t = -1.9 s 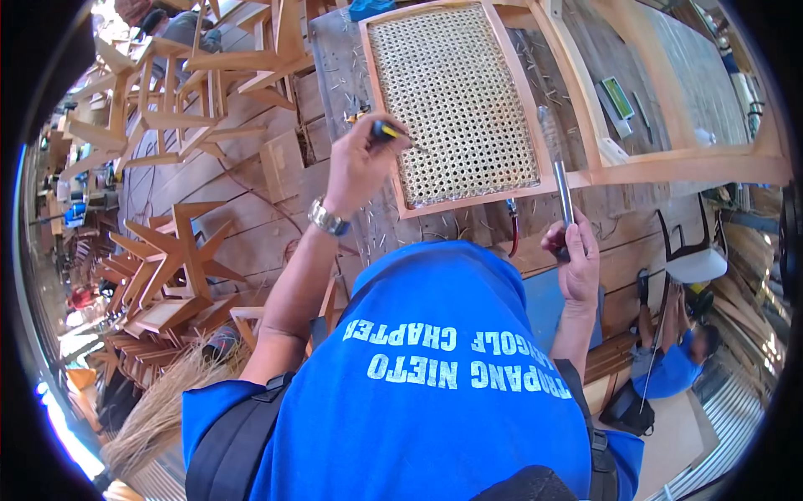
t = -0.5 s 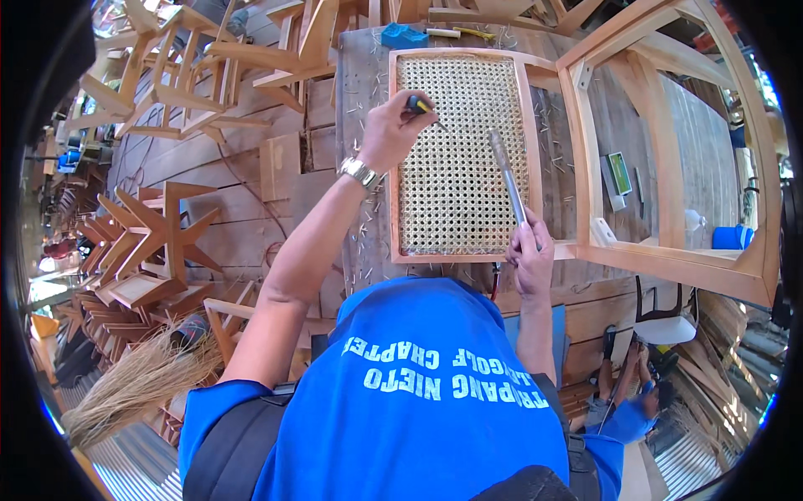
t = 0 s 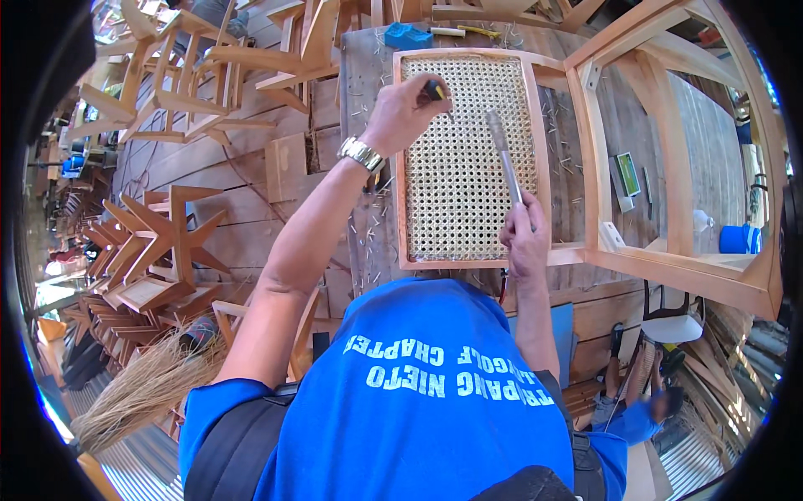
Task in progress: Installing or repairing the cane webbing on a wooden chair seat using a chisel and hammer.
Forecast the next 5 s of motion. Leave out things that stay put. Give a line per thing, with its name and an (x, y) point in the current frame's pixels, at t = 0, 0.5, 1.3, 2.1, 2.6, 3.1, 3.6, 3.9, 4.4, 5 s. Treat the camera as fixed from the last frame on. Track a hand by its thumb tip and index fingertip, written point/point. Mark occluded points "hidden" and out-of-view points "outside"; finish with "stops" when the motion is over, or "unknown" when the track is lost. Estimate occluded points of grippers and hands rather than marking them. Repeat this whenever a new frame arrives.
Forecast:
black and yellow handled awl: (439, 91) (439, 104) (422, 77) (419, 56) (416, 48) (408, 54) (407, 57) (414, 59) (411, 53) (419, 69)
metal hammer: (507, 167) (482, 168) (502, 143) (429, 140) (449, 106) (471, 130) (422, 133) (432, 133) (442, 105) (515, 146)
left hand: (451, 105)/(443, 90) (445, 118)/(444, 103) (432, 88)/(429, 75) (429, 62)/(423, 55) (429, 53)/(420, 44) (421, 58)/(414, 49) (421, 63)/(413, 52) (427, 64)/(417, 52) (424, 58)/(416, 50) (433, 76)/(424, 65)
right hand: (517, 203)/(513, 189) (507, 203)/(503, 188) (511, 179)/(507, 164) (447, 157)/(443, 147) (461, 135)/(461, 125) (491, 158)/(486, 145) (433, 147)/(429, 136) (447, 152)/(442, 141) (455, 131)/(454, 123) (523, 180)/(518, 168)

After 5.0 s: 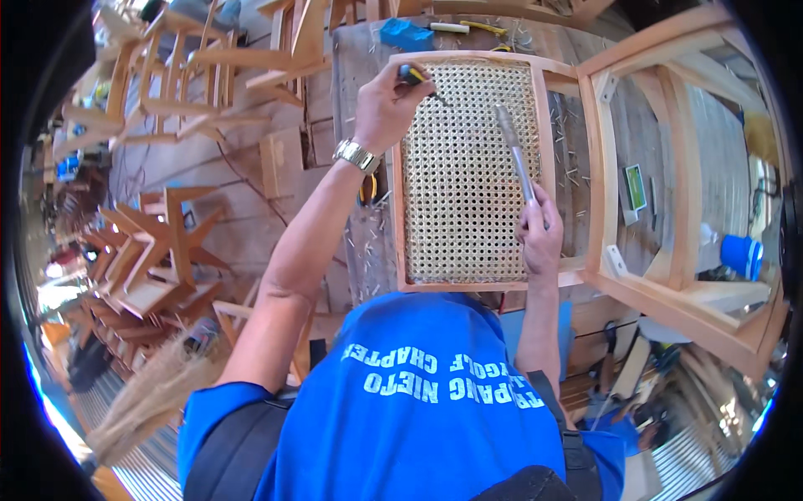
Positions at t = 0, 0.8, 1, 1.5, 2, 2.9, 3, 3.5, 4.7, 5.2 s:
black and yellow handled awl: (417, 79) (417, 106) (436, 115) (427, 124) (426, 116) (422, 128) (419, 126) (428, 105) (431, 161) (446, 168)
metal hammer: (519, 163) (498, 179) (448, 209) (447, 215) (443, 216) (466, 197) (466, 200) (519, 170) (530, 215) (527, 218)
left hand: (432, 88)/(422, 75) (432, 116)/(424, 101) (445, 127)/(436, 110) (439, 134)/(431, 118) (442, 128)/(429, 110) (435, 138)/(427, 121) (435, 136)/(427, 118) (441, 117)/(432, 101) (445, 176)/(438, 158) (459, 184)/(451, 167)
right hand: (527, 200)/(522, 186) (518, 220)/(515, 201) (471, 227)/(468, 209) (462, 240)/(458, 221) (463, 236)/(459, 220) (480, 237)/(478, 219) (483, 238)/(481, 220) (529, 207)/(526, 190) (539, 257)/(537, 239) (539, 259)/(536, 241)

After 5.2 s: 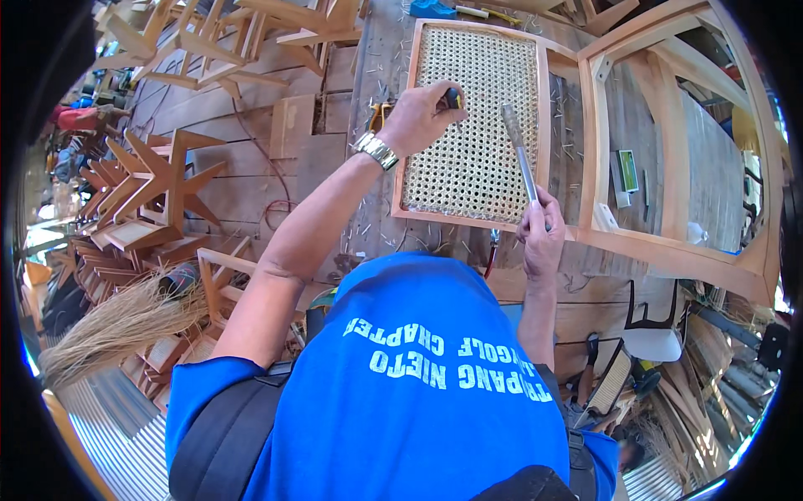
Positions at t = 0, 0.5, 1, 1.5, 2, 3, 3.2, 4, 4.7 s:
black and yellow handled awl: (454, 100) (454, 92) (452, 129) (456, 134) (449, 137) (468, 126) (468, 121) (462, 142) (462, 155)
metal hammer: (523, 162) (509, 158) (514, 181) (504, 192) (502, 209) (517, 191) (513, 196) (525, 203) (516, 224)
left hand: (464, 115)/(458, 100) (461, 105)/(455, 91) (459, 141)/(456, 124) (462, 147)/(459, 132) (458, 154)/(454, 135) (474, 141)/(472, 123) (476, 143)/(471, 124) (467, 157)/(466, 144) (469, 176)/(469, 158)
right hand: (532, 202)/(531, 187) (516, 194)/(513, 179) (520, 222)/(520, 206) (512, 227)/(510, 213) (511, 244)/(507, 230) (518, 228)/(515, 216) (521, 234)/(517, 222) (534, 241)/(532, 228) (526, 262)/(522, 248)

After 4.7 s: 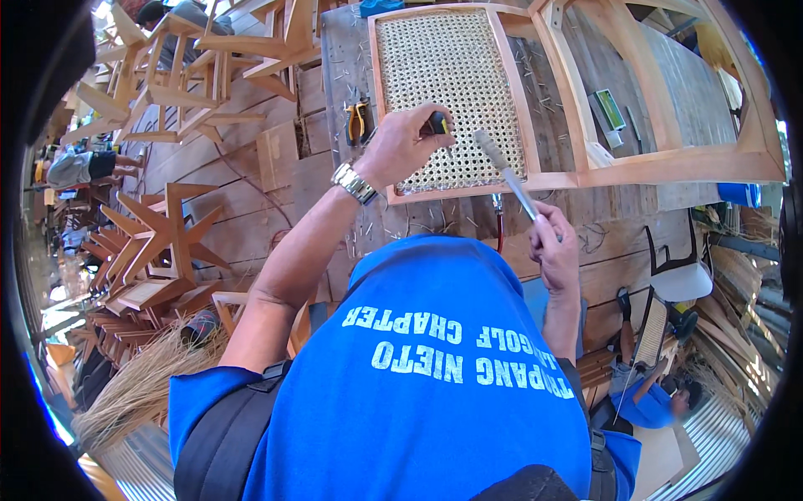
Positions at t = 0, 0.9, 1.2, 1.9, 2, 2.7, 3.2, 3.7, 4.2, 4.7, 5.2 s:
black and yellow handled awl: (442, 127) (400, 122) (429, 91) (388, 73) (406, 76) (376, 56) (387, 12) (400, 11) (379, 8) (407, 32) (406, 38)
metal hammer: (513, 183) (532, 192) (519, 163) (526, 144) (518, 145) (522, 111) (482, 57) (428, 65) (467, 61) (493, 79) (495, 83)
left hand: (454, 144)/(449, 128) (415, 132)/(410, 116) (440, 103)/(433, 89) (398, 76)/(390, 66) (416, 83)/(410, 71) (388, 60)/(381, 51) (400, 15)/(391, 9) (409, 14)/(401, 7) (396, 11)/(388, 5) (418, 39)/(409, 31) (419, 44)/(411, 34)
right hand: (534, 217)/(526, 206) (549, 233)/(542, 221) (539, 199)/(533, 189) (545, 179)/(538, 168) (537, 177)/(530, 168) (537, 144)/(533, 133) (496, 83)/(492, 75) (441, 74)/(438, 70) (486, 85)/(479, 79) (513, 108)/(506, 101) (513, 112)/(507, 103)

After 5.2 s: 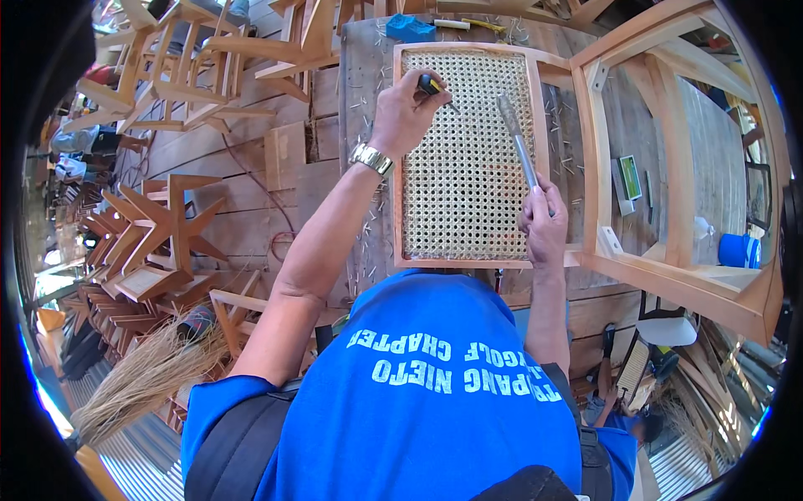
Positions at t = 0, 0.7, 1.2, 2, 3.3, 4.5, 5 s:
black and yellow handled awl: (434, 86) (445, 116) (432, 108) (450, 126) (438, 90) (432, 45) (425, 61)
metal hammer: (521, 149) (512, 162) (468, 175) (514, 176) (535, 182) (442, 118) (508, 148)
left hand: (448, 96)/(441, 82) (458, 127)/(449, 110) (444, 116)/(435, 103) (462, 139)/(454, 123) (454, 99)/(442, 86) (445, 49)/(434, 39) (440, 67)/(431, 55)
right hand: (534, 187)/(529, 172) (525, 199)/(522, 182) (482, 204)/(476, 190) (522, 207)/(518, 192) (539, 217)/(536, 203) (460, 133)/(457, 123) (520, 181)/(515, 167)

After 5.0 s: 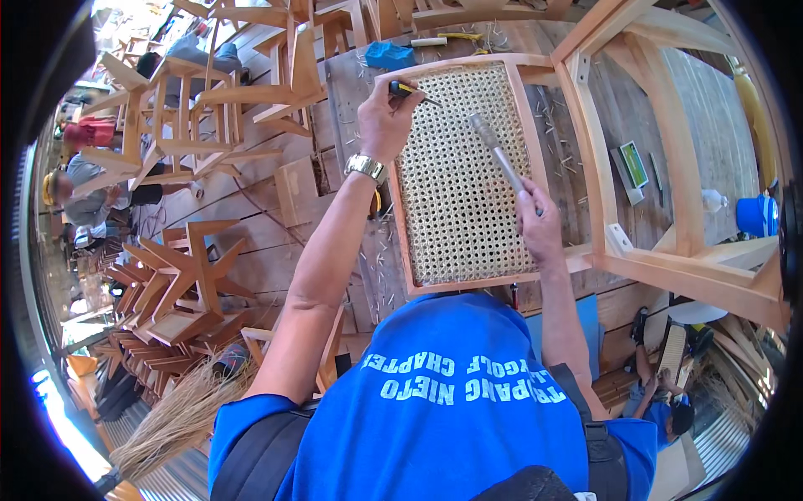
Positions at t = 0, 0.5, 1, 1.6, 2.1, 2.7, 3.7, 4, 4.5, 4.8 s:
black and yellow handled awl: (406, 90) (436, 93) (434, 96) (437, 110) (440, 115) (436, 117) (441, 126) (446, 136) stops
metal hammer: (503, 162) (509, 135) (494, 145) (524, 162) (515, 160) (491, 168) (494, 183) (511, 172) (500, 194) (529, 191)
left hand: (421, 93)/(411, 83) (448, 100)/(440, 85) (448, 107)/(439, 92) (447, 119)/(441, 105) (450, 125)/(442, 110) (449, 126)/(441, 113) (452, 137)/(446, 123) (456, 146)/(448, 131) (462, 151)/(452, 135) (459, 155)/(448, 139)
right hand: (520, 193)/(513, 179) (523, 165)/(518, 151) (512, 168)/(506, 155) (531, 188)/(524, 176) (525, 193)/(517, 181) (514, 191)/(509, 179) (520, 206)/(515, 192) (521, 205)/(515, 191) (527, 217)/(520, 204) (542, 222)/(536, 207)

